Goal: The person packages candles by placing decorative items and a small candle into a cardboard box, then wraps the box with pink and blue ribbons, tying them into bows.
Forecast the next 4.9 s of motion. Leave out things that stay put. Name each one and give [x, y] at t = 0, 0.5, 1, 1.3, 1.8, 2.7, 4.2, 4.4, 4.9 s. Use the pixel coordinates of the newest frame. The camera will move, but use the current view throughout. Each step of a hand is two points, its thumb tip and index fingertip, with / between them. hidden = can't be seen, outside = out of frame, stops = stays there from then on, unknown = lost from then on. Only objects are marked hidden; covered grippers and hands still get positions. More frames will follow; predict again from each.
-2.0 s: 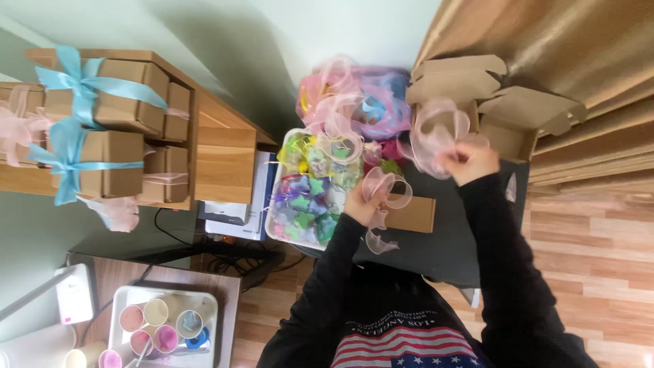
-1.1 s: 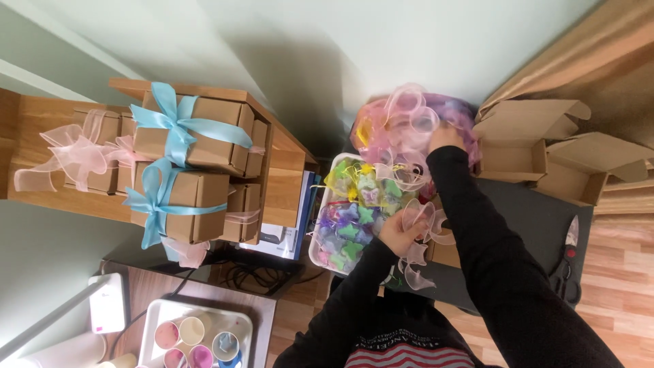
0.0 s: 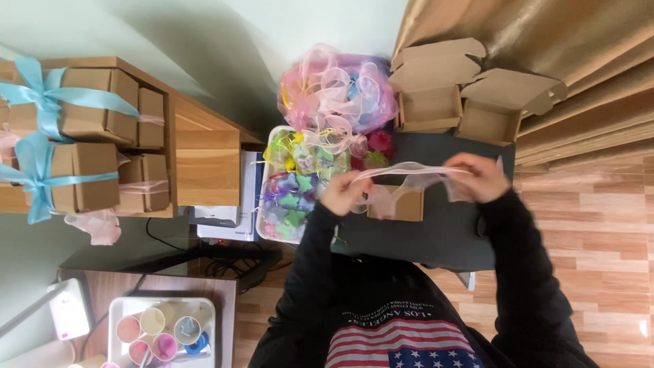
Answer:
small closed cardboard box: [396, 203] [396, 203] [415, 215] [417, 207] [425, 199] [451, 192] [425, 205] [422, 212] [422, 212]
sheer pink ribbon length: [411, 172] [466, 198] [470, 207] [464, 184] [453, 179] [443, 236] [425, 232] [446, 222] [468, 206]
left hand: [365, 182]/[370, 186] [392, 198]/[385, 176] [415, 241]/[409, 195] [409, 205]/[416, 197] [400, 186]/[403, 182] [414, 239]/[420, 231] [368, 206]/[368, 212] [358, 199]/[361, 199] [334, 178]/[337, 175]
right hand: [450, 172]/[445, 169] [517, 158]/[491, 169] [507, 168]/[499, 165] [456, 197]/[451, 178] [427, 202]/[426, 191] [462, 180]/[449, 176] [430, 195]/[439, 188] [457, 216]/[450, 189] [533, 186]/[524, 157]

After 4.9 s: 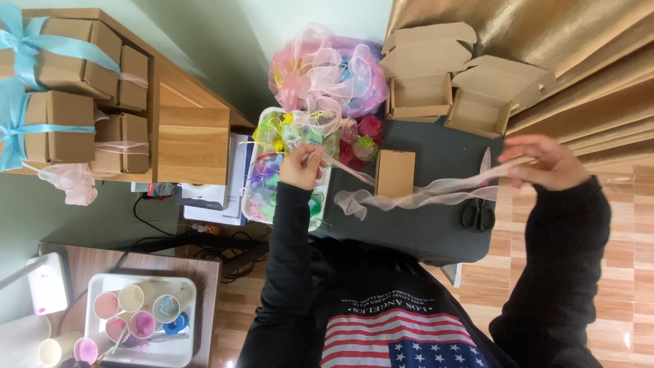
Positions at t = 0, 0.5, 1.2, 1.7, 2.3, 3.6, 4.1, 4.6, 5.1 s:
small closed cardboard box: [394, 174] [394, 174] [394, 174] [394, 174] [396, 175] [403, 190] stops
sheer pink ribbon length: [450, 187] [467, 163] [465, 143] [431, 176] [433, 192] [424, 183] [412, 154] [412, 164] [412, 169]
left hand: [319, 155]/[322, 152] [334, 154]/[335, 143] [386, 161]/[386, 159] [387, 147]/[394, 136] [353, 125]/[353, 115] [315, 133]/[313, 125] [397, 155]/[402, 143] [396, 165]/[397, 147] [386, 179]/[380, 173]
right hand: [515, 171]/[507, 141] [559, 139]/[611, 105] [508, 111]/[489, 112] [437, 155]/[439, 142] [389, 201]/[383, 150] [431, 155]/[433, 148] [411, 177]/[407, 138] [417, 151]/[407, 155] [421, 145]/[412, 150]

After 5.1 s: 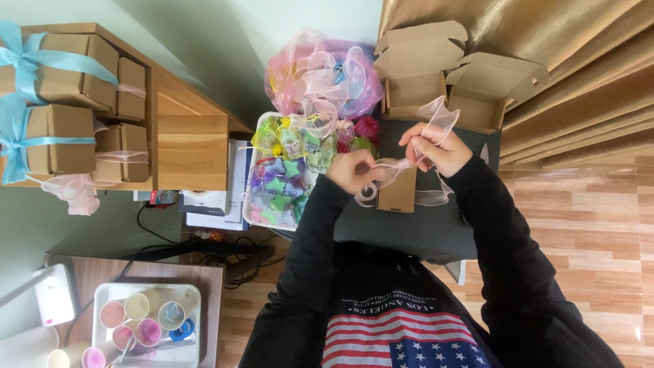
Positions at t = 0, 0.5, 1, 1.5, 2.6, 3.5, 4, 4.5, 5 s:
sheer pink ribbon length: [406, 164] [407, 163] [410, 169] [405, 160] [402, 183] [401, 183] [400, 183] [401, 175] [401, 175]
left hand: [381, 176]/[375, 170] [403, 180]/[390, 158] [405, 178]/[411, 166] [384, 168]/[398, 161] [313, 165]/[302, 153] [379, 185]/[372, 187] [343, 172]/[337, 180] [381, 194]/[365, 159] [361, 183]/[358, 191]
right hand: [414, 140]/[404, 145] [412, 144]/[403, 149] [406, 149]/[398, 155] [401, 155]/[392, 157] [473, 167]/[471, 167] [427, 178]/[426, 187] [432, 182]/[436, 190] [426, 164]/[429, 165] [432, 159]/[435, 161]

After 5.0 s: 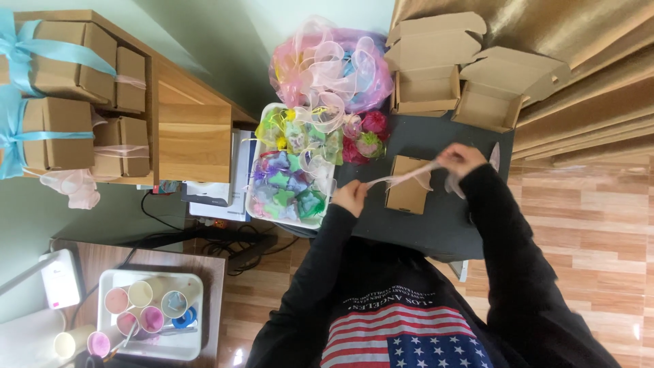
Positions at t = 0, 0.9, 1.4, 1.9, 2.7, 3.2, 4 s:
sheer pink ribbon length: [407, 176] [407, 187] [404, 185] [403, 186] [409, 187] [406, 193] [410, 192]
left hand: [365, 184]/[362, 192] [390, 188]/[380, 180] [381, 186]/[373, 186] [382, 182]/[371, 180] [399, 158]/[390, 155] [380, 168]/[382, 172] [374, 183]/[371, 182]
right hand: [438, 160]/[441, 163] [443, 178]/[436, 179] [434, 183]/[435, 190] [435, 185]/[436, 192] [430, 212]/[423, 216] [434, 212]/[426, 205] [448, 197]/[432, 185]

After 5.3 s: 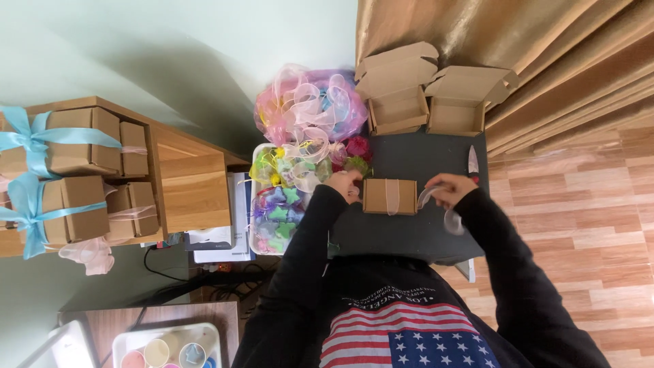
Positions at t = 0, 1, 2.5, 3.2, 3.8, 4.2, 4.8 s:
sheer pink ribbon length: [393, 196] [396, 179] [387, 172] [387, 177] [384, 177] stops
left hand: [356, 198]/[359, 177] [411, 153]/[410, 168] [386, 187]/[381, 175] [384, 181]/[375, 177] [382, 175]/[374, 171] stops
right hand: [433, 194]/[427, 188] [402, 166]/[401, 163] [393, 167]/[378, 182] [394, 189]/[389, 168] [394, 182]/[394, 170] [395, 199]/[387, 176] [386, 196]/[381, 191]

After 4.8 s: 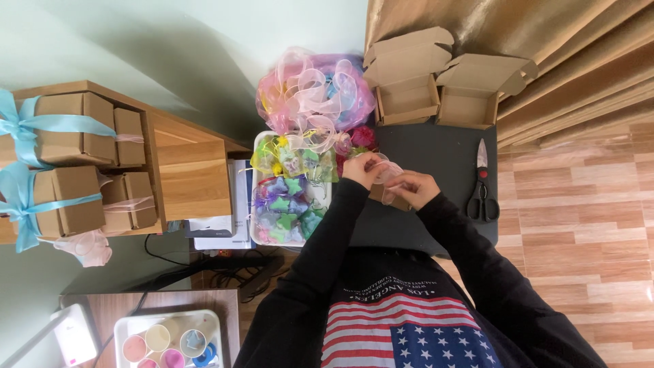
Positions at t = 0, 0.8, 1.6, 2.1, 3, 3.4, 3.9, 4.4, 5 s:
sheer pink ribbon length: [389, 175] [400, 174] [403, 183] [400, 188] [394, 178] [396, 183] [395, 181] [399, 178] [401, 179]
left hand: [386, 166]/[379, 163] [365, 170]/[359, 168] [347, 171]/[341, 171] [365, 170]/[374, 153] [378, 168]/[371, 164] [376, 169]/[369, 175] [365, 170]/[358, 176] [376, 170]/[382, 174] [390, 170]/[395, 168]
right hand: [394, 191]/[389, 186] [467, 154]/[463, 164] [482, 170]/[491, 175] [441, 181]/[431, 168] [415, 184]/[419, 182] [423, 183]/[425, 184] [431, 183]/[435, 188] [428, 176]/[421, 178] [420, 167]/[416, 166]

